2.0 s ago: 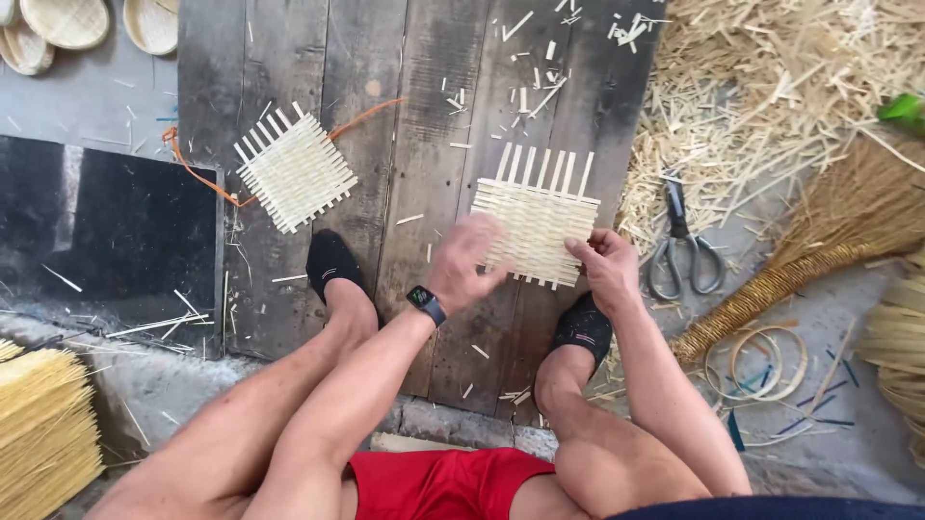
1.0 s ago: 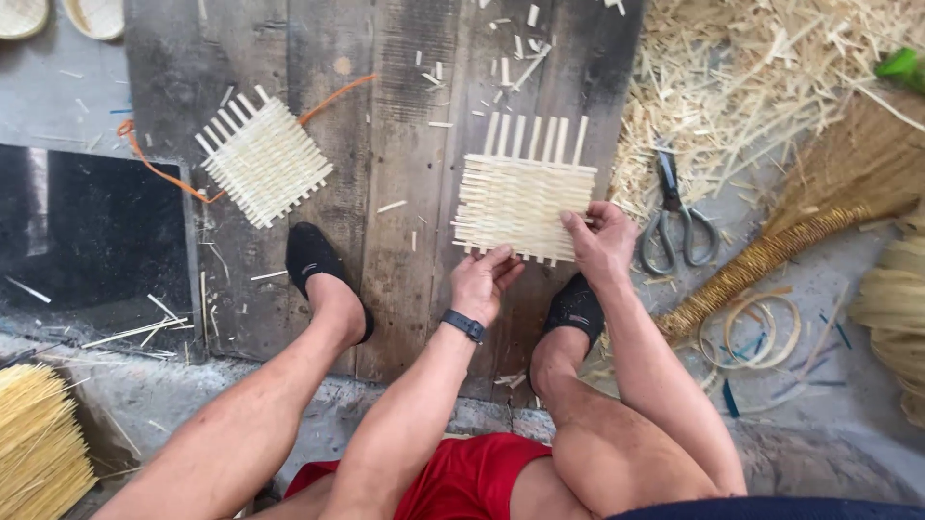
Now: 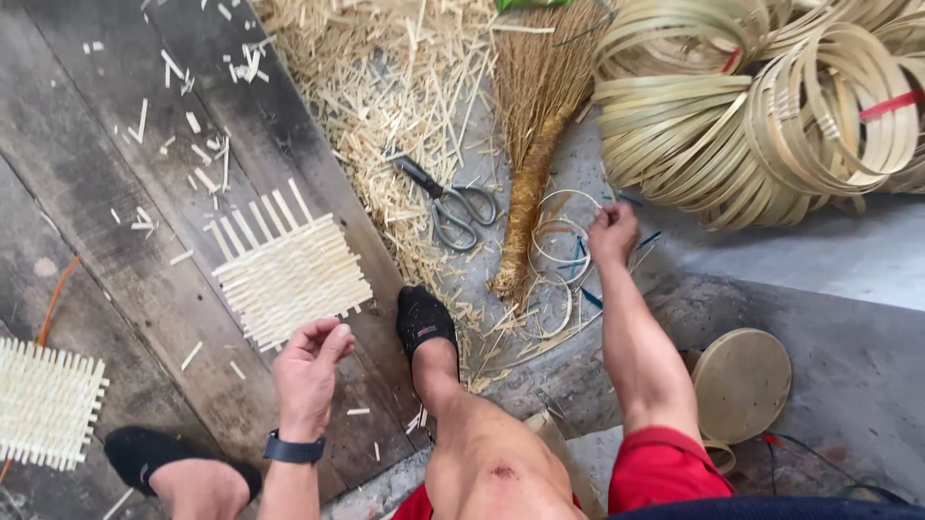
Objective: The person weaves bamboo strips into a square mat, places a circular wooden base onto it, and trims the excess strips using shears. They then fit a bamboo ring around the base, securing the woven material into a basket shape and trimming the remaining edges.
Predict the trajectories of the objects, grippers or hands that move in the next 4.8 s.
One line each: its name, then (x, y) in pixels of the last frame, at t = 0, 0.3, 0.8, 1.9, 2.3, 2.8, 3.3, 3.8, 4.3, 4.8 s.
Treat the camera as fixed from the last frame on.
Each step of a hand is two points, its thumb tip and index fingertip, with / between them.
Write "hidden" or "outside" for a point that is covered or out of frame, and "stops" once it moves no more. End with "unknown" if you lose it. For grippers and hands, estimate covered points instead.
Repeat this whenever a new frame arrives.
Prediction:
bamboo ring: (567, 227) (486, 292) (410, 428) (284, 401) (203, 394) (281, 332) (279, 324) (272, 325) (278, 328) (260, 308)
left hand: (341, 327)/(341, 319) (389, 252)/(403, 249) (342, 284)/(377, 334) (288, 307)/(283, 332) (210, 313)/(216, 321) (276, 308)/(273, 306) (268, 300)/(267, 301) (269, 295)/(264, 298) (268, 300)/(264, 298) (266, 247)/(279, 241)
right hand: (594, 214)/(600, 213) (499, 251)/(500, 239) (401, 353)/(374, 347) (360, 280)/(386, 301) (338, 303)/(342, 291) (354, 272)/(356, 259) (352, 271)/(356, 259) (347, 278)/(353, 264) (354, 273)/(361, 261) (316, 317)/(325, 328)

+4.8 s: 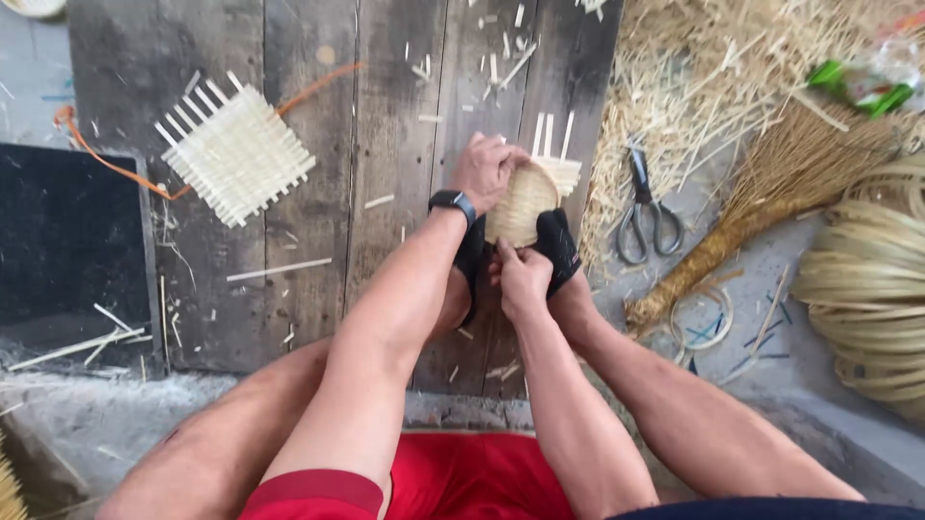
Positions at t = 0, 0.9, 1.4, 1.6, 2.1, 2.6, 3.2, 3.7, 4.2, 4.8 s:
woven bamboo mat: (525, 199) (518, 214) (510, 228) (508, 226) (513, 222) (519, 202) (549, 225) (568, 234) (558, 222) (562, 227)
bamboo ring: (520, 202) (518, 219) (509, 227) (508, 224) (513, 220) (518, 200) (537, 223) (550, 234) (543, 223) (562, 230)
round wooden base with block handle: hidden hidden hidden hidden hidden hidden (542, 205) (555, 228) (546, 219) (563, 230)
metal shears: (645, 204) (645, 204) (645, 204) (645, 204) (645, 204) (645, 204) (645, 204) (649, 225) (637, 276) (627, 242)
left hand: (514, 153)/(526, 154) (525, 159)/(507, 167) (481, 190)/(473, 203) (478, 187)/(477, 195) (480, 183)/(472, 191) (480, 172)/(469, 191) (549, 257)/(542, 252) (564, 244)/(564, 192) (563, 233)/(549, 193) (593, 253)/(586, 213)
right hand: (502, 237)/(498, 250) (555, 171)/(564, 176) (498, 174)/(518, 180) (520, 164)/(532, 165) outside (750, 311)/(741, 287) (739, 349)/(725, 345) (640, 267)/(667, 243) (625, 293)/(652, 292) (626, 265)/(657, 253)

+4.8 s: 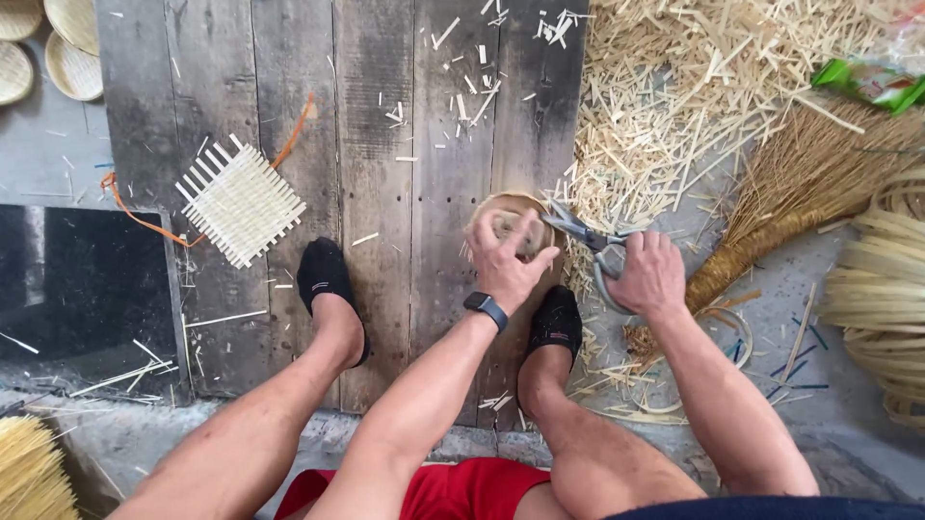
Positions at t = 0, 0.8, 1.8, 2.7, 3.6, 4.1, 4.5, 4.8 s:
bamboo ring: (512, 231) (516, 239) (524, 243) (516, 234) (509, 244) (504, 243) (510, 244) (516, 255)
round wooden base with block handle: (513, 231) (522, 239) (532, 248) (520, 238) (518, 242) (512, 245) (511, 244) (516, 262)
metal shears: (594, 241) (595, 240) (593, 240) (584, 235) (577, 238) (584, 250) (652, 228) (650, 231)
left hand: (547, 253)/(533, 213) (533, 267)/(548, 234) (524, 268)/(537, 222) (534, 266)/(511, 209) (514, 260)/(518, 212) (519, 264)/(507, 207) (518, 239)/(489, 195) (519, 220)/(515, 215)
right hand: (599, 266)/(634, 253) (603, 261)/(636, 250) (605, 260)/(635, 244) (596, 261)/(626, 240) (591, 258)/(620, 244) (592, 270)/(629, 257) (642, 255)/(670, 255) (578, 264)/(592, 243)

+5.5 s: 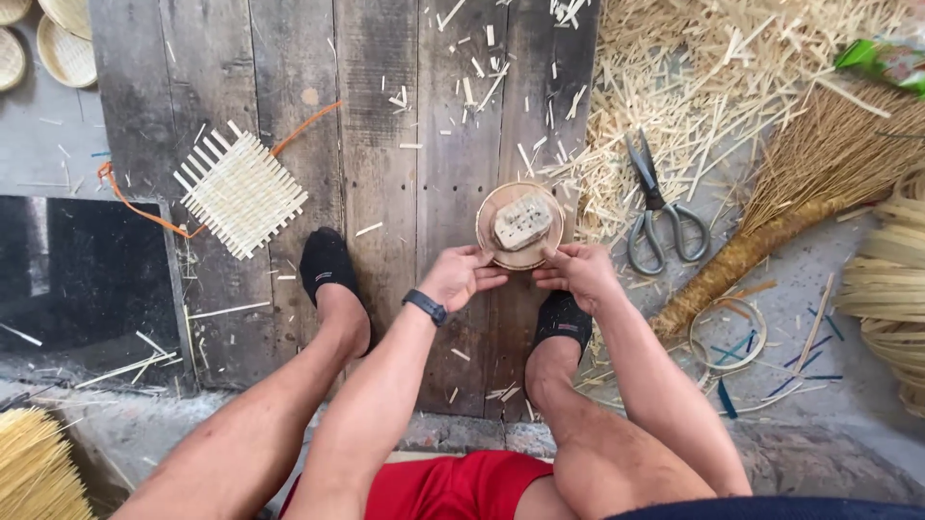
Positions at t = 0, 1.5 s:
woven bamboo mat: (519, 227) outside
bamboo ring: (519, 225) outside
round wooden base with block handle: (522, 222) (592, 236)
left hand: (487, 245)/(496, 244) (434, 80)/(444, 73)
right hand: (547, 247)/(542, 254) (587, 256)/(602, 230)

